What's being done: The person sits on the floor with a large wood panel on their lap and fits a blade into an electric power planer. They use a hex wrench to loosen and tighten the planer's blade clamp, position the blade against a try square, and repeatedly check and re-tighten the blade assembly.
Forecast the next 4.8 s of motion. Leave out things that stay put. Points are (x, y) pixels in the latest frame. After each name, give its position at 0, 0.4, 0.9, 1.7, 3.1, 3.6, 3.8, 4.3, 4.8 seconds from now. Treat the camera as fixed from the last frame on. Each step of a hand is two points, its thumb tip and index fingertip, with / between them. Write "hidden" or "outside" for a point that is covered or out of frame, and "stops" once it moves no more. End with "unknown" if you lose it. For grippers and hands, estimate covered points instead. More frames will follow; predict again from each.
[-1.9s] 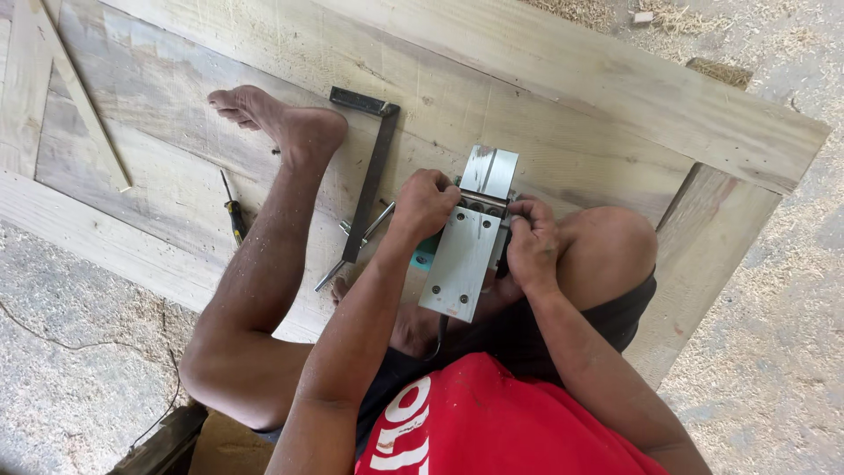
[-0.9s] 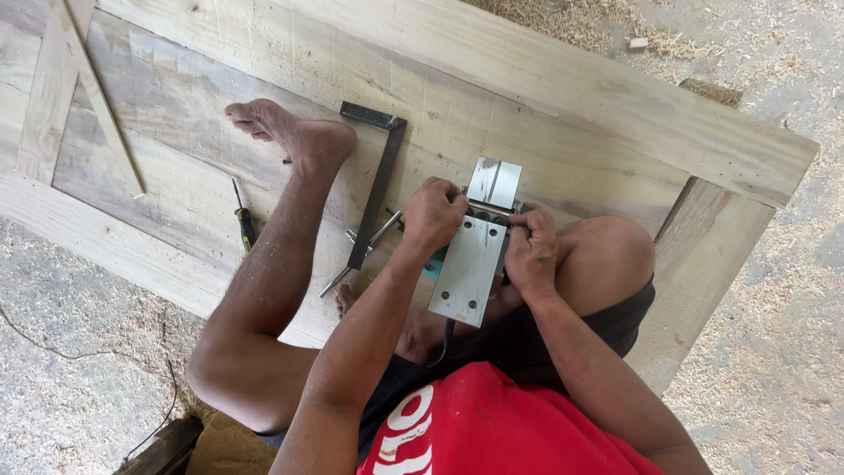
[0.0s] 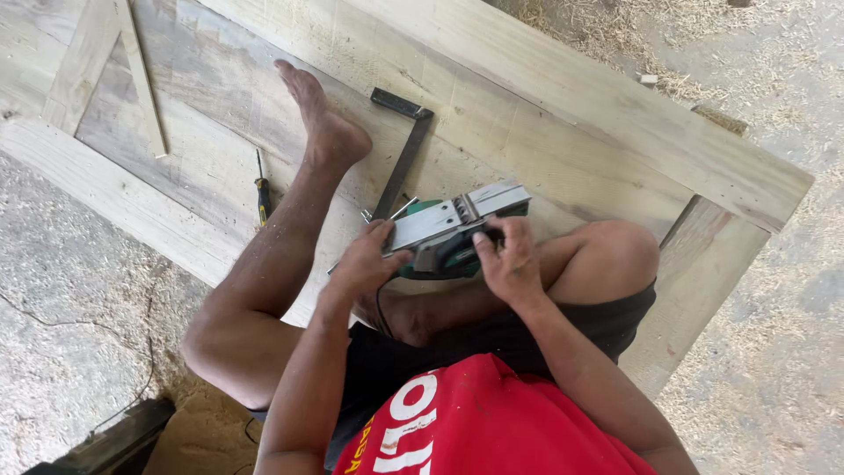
green and silver electric planer: (455, 232) (453, 242) (459, 242) (454, 242) (462, 252) (451, 242) (450, 242) (462, 251) (463, 250)
dark metal try square: (409, 152) (409, 152) (409, 152) (385, 146) stops
left hand: (413, 259)/(392, 221) (400, 269)/(389, 236) (387, 237)/(369, 213) (387, 194)/(382, 190) (465, 212)/(473, 212) (388, 232)/(377, 215) (392, 236)/(375, 225) (477, 213)/(476, 212) (478, 211)/(481, 204)
right hand: (477, 239)/(494, 224) (480, 259)/(488, 243) (499, 253)/(506, 242) (491, 266)/(485, 254) (490, 242)/(491, 235) (493, 271)/(488, 250) (492, 271)/(484, 253) (494, 261)/(495, 246) (494, 229)/(498, 226)

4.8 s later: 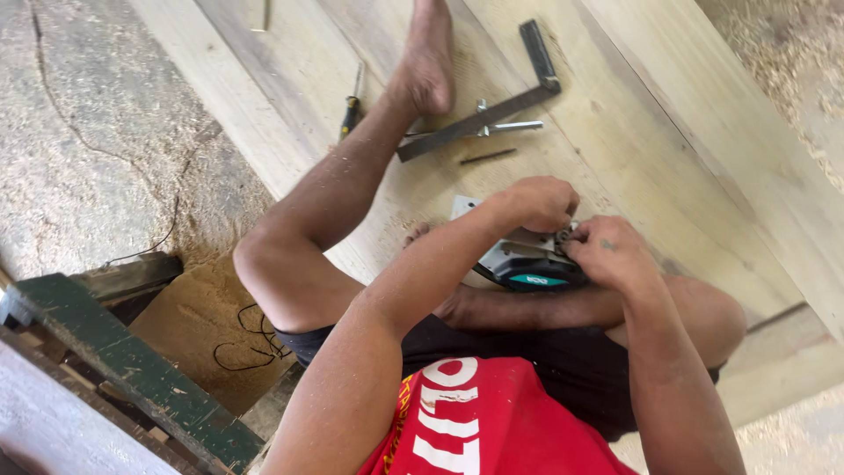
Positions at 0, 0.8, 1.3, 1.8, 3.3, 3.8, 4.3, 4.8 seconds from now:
green and silver electric planer: (527, 253) (538, 245) (534, 251) (540, 244) (525, 245) (546, 248) (538, 246) (539, 248)
dark metal try square: (494, 115) (517, 107) (330, 10) (323, 30) hidden (531, 182) (519, 232) (512, 232)
left hand: (566, 223)/(569, 216) (466, 145)/(465, 122) (340, 41)/(330, 24) (362, 109)/(332, 94) (445, 39)/(439, 18) (502, 209)/(513, 194) (525, 241)/(538, 233) (527, 245)/(547, 226)
right hand: (568, 245)/(572, 242) (568, 290)/(577, 269) (561, 296)/(567, 276) (568, 291)/(578, 267) (541, 293)/(547, 270) stops

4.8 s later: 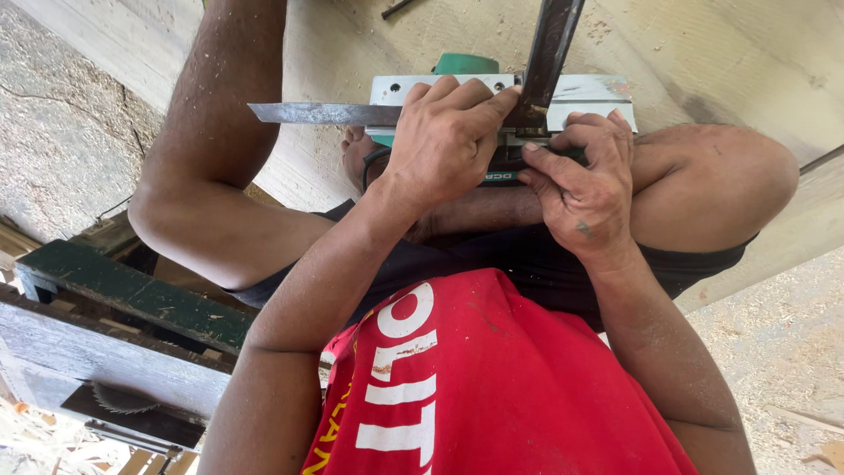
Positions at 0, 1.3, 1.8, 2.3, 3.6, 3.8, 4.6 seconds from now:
dark metal try square: (462, 115) (468, 118) (468, 120) (470, 120) (469, 62) stops
left hand: (491, 125)/(514, 91) (494, 130)/(519, 97) (497, 141)/(520, 98) (502, 137)/(521, 98) (496, 59)/(517, 52) (497, 59)/(519, 49) (482, 81)/(518, 53)

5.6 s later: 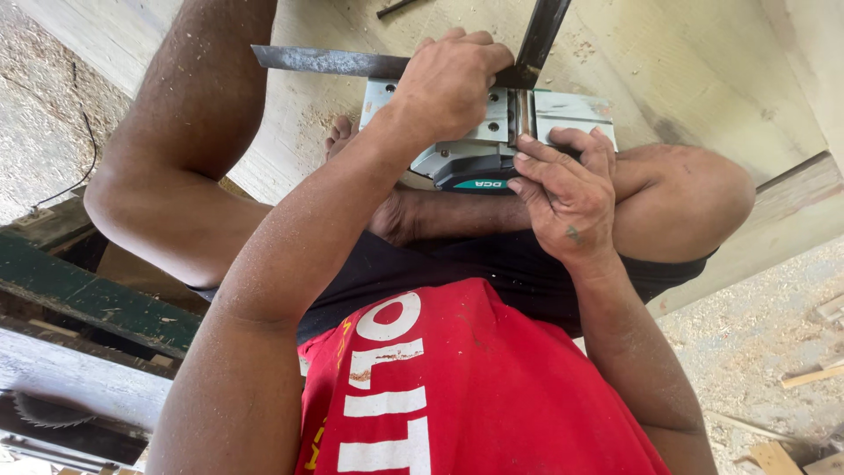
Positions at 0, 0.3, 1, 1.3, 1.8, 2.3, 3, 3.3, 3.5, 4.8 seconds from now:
dark metal try square: (462, 69) (448, 58) (464, 70) (461, 72) (462, 72) (460, 125) (459, 128) (457, 111) (457, 69) (453, 67)
left hand: (475, 80)/(503, 64) (462, 68)/(494, 57) (480, 77)/(506, 68) (473, 87)/(507, 68) (469, 87)/(505, 63) (482, 143)/(507, 117) (491, 154)/(510, 115) (476, 117)/(504, 94) (476, 72)/(504, 61) (465, 71)/(496, 60)

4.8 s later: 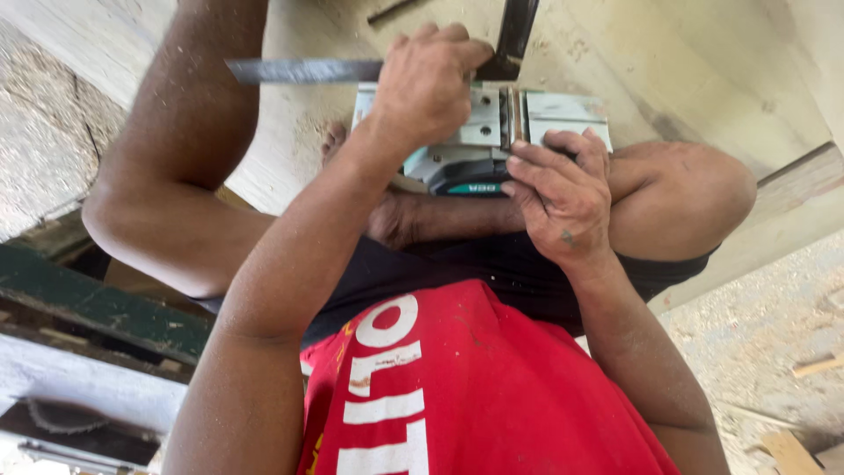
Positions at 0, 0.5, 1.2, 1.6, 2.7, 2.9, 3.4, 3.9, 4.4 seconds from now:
dark metal try square: (446, 69) (441, 67) (444, 90) (455, 125) (452, 126) (451, 125) (458, 126) stops
left hand: (458, 72)/(489, 60) (456, 84)/(487, 70) (459, 105)/(488, 89) (481, 139)/(503, 118) (483, 141)/(503, 115) (477, 138)/(500, 111) (484, 142)/(504, 121) (479, 148)/(503, 121) (478, 146)/(501, 123)

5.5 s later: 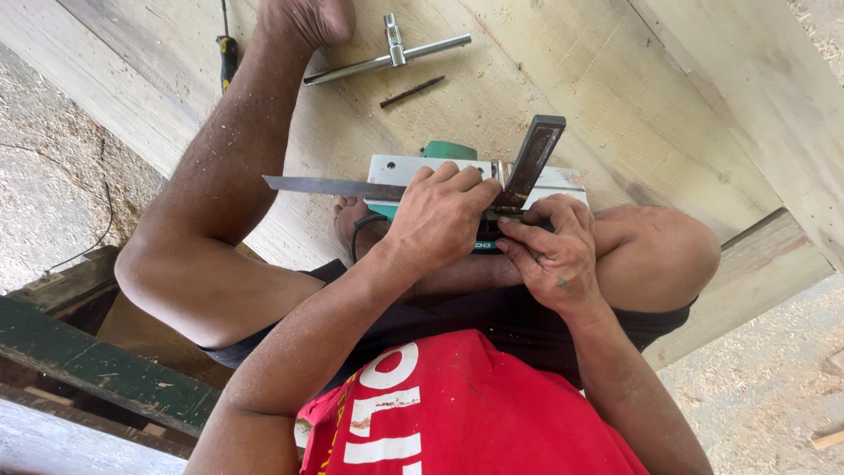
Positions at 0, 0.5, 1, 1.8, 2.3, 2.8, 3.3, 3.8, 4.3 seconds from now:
dark metal try square: (456, 197) (457, 197) (457, 196) (457, 151) (455, 152) (456, 152) (456, 194) stops
left hand: (476, 208)/(494, 188) (472, 212)/(495, 186) (472, 211)/(494, 188) (468, 155)/(490, 148) (461, 164)/(491, 148) (462, 162)/(490, 147) (469, 205)/(490, 190) (473, 208)/(491, 190) (470, 197)/(490, 185)

